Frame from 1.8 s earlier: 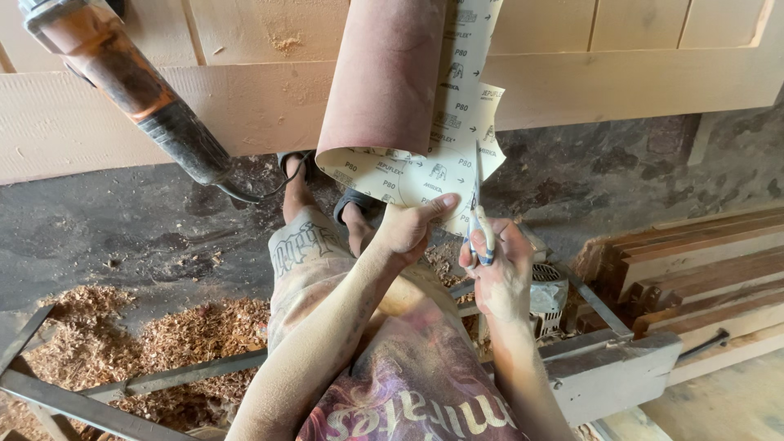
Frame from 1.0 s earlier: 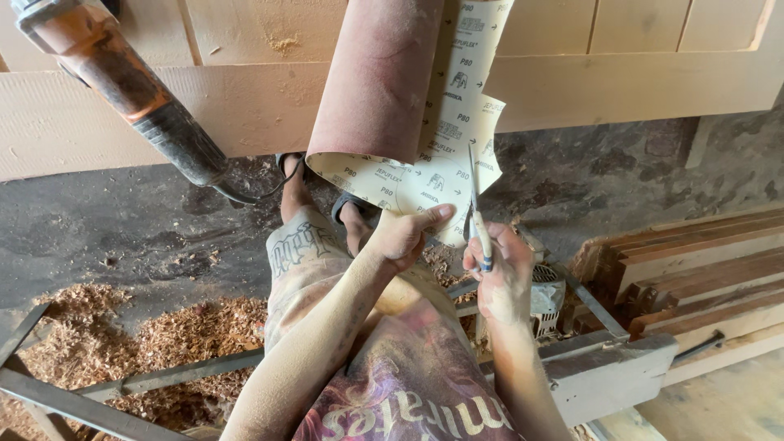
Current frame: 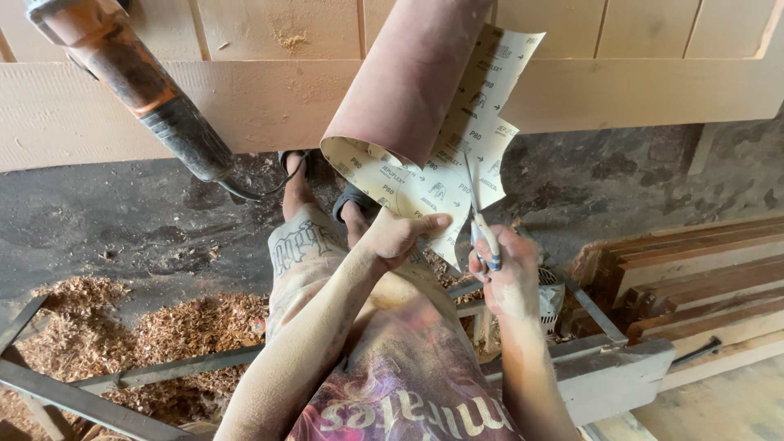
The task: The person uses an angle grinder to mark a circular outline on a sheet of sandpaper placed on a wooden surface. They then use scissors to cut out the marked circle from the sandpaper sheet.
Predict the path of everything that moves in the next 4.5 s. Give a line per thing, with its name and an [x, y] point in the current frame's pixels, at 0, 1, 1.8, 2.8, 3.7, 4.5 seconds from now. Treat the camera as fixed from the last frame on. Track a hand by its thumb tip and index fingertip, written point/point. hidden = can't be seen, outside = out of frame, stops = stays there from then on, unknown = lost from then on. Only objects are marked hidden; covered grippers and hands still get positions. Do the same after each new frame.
roll of reddish sandpaper with printed backing: [414, 98] [427, 94] [444, 102] [443, 107] [436, 110] [421, 111]
white-handled scissors: [477, 218] [468, 217] [455, 212] [441, 208] [406, 202] [418, 243]
left hand: [445, 217]/[444, 199] [432, 224]/[432, 205] [417, 232]/[423, 208] [401, 233]/[412, 208] [340, 220]/[362, 217] [359, 172]/[365, 164]
right hand: [483, 241]/[476, 241] [480, 233]/[472, 238] [471, 230]/[466, 230] [458, 223]/[446, 212] [405, 213]/[409, 213] [428, 258]/[420, 248]

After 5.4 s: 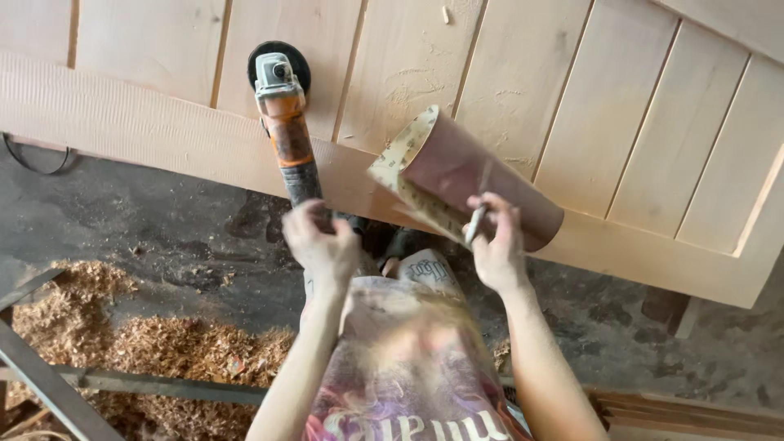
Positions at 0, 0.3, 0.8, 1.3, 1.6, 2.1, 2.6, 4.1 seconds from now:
roll of reddish sandpaper with printed backing: [472, 181] [472, 181] [472, 181] [472, 181] [472, 181] [458, 190] [407, 207] [400, 178]
white-handled scissors: [479, 211] [482, 150] [565, 145] [592, 141] [592, 141] [592, 141] hidden hidden
orange and black angle grinder: [287, 129] [279, 120] [378, 191] [602, 227] [602, 246] [496, 210] [509, 130] [520, 107]
left hand: [334, 222]/[315, 205] [308, 171]/[268, 155] [397, 250]/[373, 222] [576, 310]/[544, 261] [415, 252]/[383, 263] [400, 245]/[409, 250] [295, 299]/[290, 282] [239, 254]/[240, 245]
right hand: [473, 224]/[484, 194] [473, 173]/[490, 149] [545, 164]/[559, 159] [580, 282]/[532, 242] [554, 295]/[534, 262] [489, 257]/[471, 228] [489, 164]/[522, 136] [528, 129]/[521, 125]

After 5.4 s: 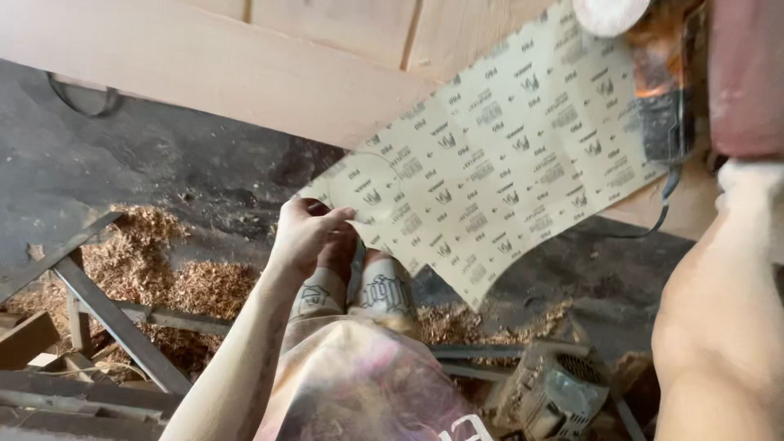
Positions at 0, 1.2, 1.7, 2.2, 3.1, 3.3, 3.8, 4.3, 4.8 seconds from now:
roll of reddish sandpaper with printed backing: [514, 147] [458, 168] [473, 207] [468, 215] [451, 239] [452, 234] [455, 235] [451, 226] [447, 219]
white-handled scissors: hidden [656, 196] [475, 366] [388, 333] [373, 397] [367, 383] [364, 358] [361, 350] [354, 333]
left hand: [347, 213]/[345, 204] [335, 230]/[326, 230] [366, 259]/[354, 245] [355, 252]/[347, 243] [338, 263]/[339, 259] [343, 265]/[342, 257] [342, 265]/[339, 258] [337, 263]/[337, 254] [327, 260]/[327, 256]
right hand: [714, 148]/[734, 142] [634, 202]/[664, 199] [422, 327]/[434, 305] [359, 312]/[371, 295] [378, 389]/[358, 344] [363, 367]/[349, 337] [368, 332]/[354, 325] [369, 327]/[361, 327] [361, 316]/[356, 308]

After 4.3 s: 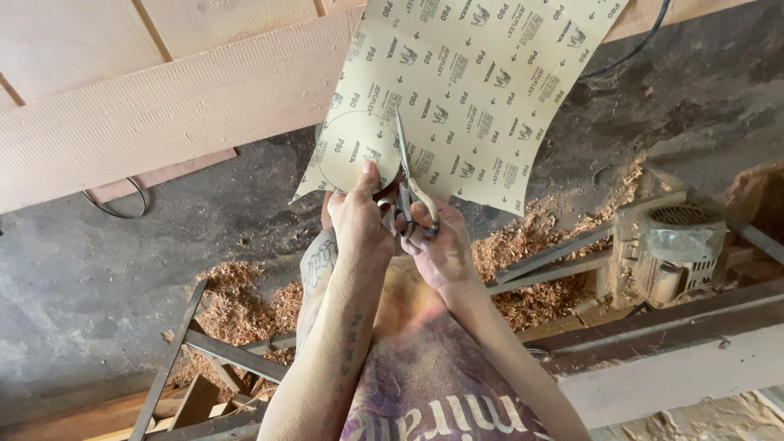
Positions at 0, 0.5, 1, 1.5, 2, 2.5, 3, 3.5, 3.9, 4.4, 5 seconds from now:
roll of reddish sandpaper with printed backing: [466, 86] [459, 80] [454, 76] [457, 72] [453, 35] [464, 6] [461, 3] outside outside outside outside
white-handled scissors: [407, 184] [397, 178] [387, 169] [384, 157] [380, 153] [375, 139] [364, 138] [364, 130] [359, 133] [355, 130] [353, 122]
round sandpaper piece: [359, 149] [349, 150] [339, 150] [338, 147] [336, 146] [330, 132] [324, 137] [324, 137] [318, 141] stops
left hand: [367, 163]/[365, 162] [357, 164]/[357, 166] [349, 162]/[353, 161] [343, 158]/[349, 154] [342, 159]/[346, 160] [338, 137]/[335, 137] [335, 137]/[332, 138] [334, 137]/[331, 145] [328, 138]/[326, 142] stops
right hand: [416, 204]/[411, 212] [406, 201]/[400, 201] [396, 187]/[390, 193] [403, 175]/[399, 190] [391, 173]/[388, 175] [392, 148]/[397, 165] [379, 149]/[375, 161] [381, 144]/[379, 153] [378, 148]/[373, 150] [372, 141]/[367, 143] [368, 129]/[366, 134]

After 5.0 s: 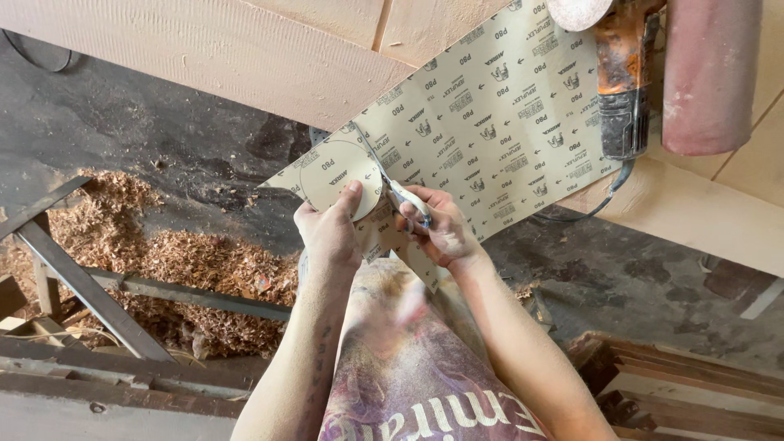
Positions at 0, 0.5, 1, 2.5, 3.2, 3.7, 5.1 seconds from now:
roll of reddish sandpaper with printed backing: [508, 129] [497, 121] [487, 123] [458, 118] [432, 116] [421, 119] [395, 122]
white-handled scissors: [390, 181] [389, 173] [387, 171] [387, 164] [385, 161] stops
round sandpaper piece: [341, 178] [341, 178] [342, 180] [347, 186] [345, 187] [343, 189] [348, 195]
left hand: [354, 183]/[347, 177] [353, 184]/[341, 182] [354, 187]/[351, 179] [361, 194]/[357, 183] [359, 196]/[357, 184] [357, 199]/[356, 185] [363, 208]/[365, 195]
right hand: [406, 202]/[391, 193] [415, 191]/[396, 181] [413, 185]/[395, 180] [411, 173]/[406, 177] [407, 170]/[403, 171] [403, 169]/[399, 171] [401, 174]/[398, 170]

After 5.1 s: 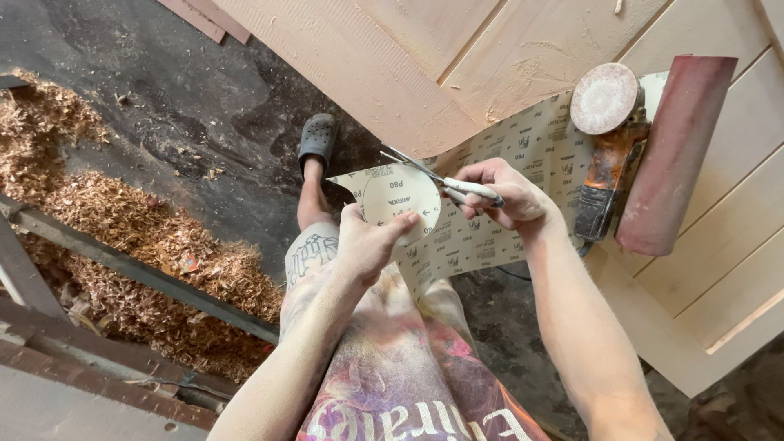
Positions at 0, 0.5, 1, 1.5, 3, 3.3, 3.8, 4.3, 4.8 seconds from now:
roll of reddish sandpaper with printed backing: [545, 159] [544, 163] [541, 168] [546, 170] [576, 226] [651, 347] stops
white-handled scissors: [443, 183] [444, 184] [446, 188] [447, 189] [469, 193] [512, 207] [524, 207] [557, 219] [516, 296]
round sandpaper piece: [399, 201] [391, 190] [402, 202] [400, 200] [423, 200] [436, 223] [455, 233] [462, 284] [448, 276]
left hand: [414, 217]/[412, 206] [396, 205]/[395, 201] [403, 192]/[397, 181] [405, 194]/[401, 180] [432, 204]/[431, 180] [447, 234]/[454, 198] [454, 217]/[462, 210] [479, 284]/[483, 253] [463, 263]/[458, 234]
right hand: [468, 199]/[452, 194] [461, 213]/[449, 198] [463, 221]/[451, 199] [463, 227]/[450, 199] [475, 236]/[469, 200] [502, 248]/[498, 209] [479, 234]/[497, 205] [540, 259]/[521, 210] [491, 336]/[499, 280]

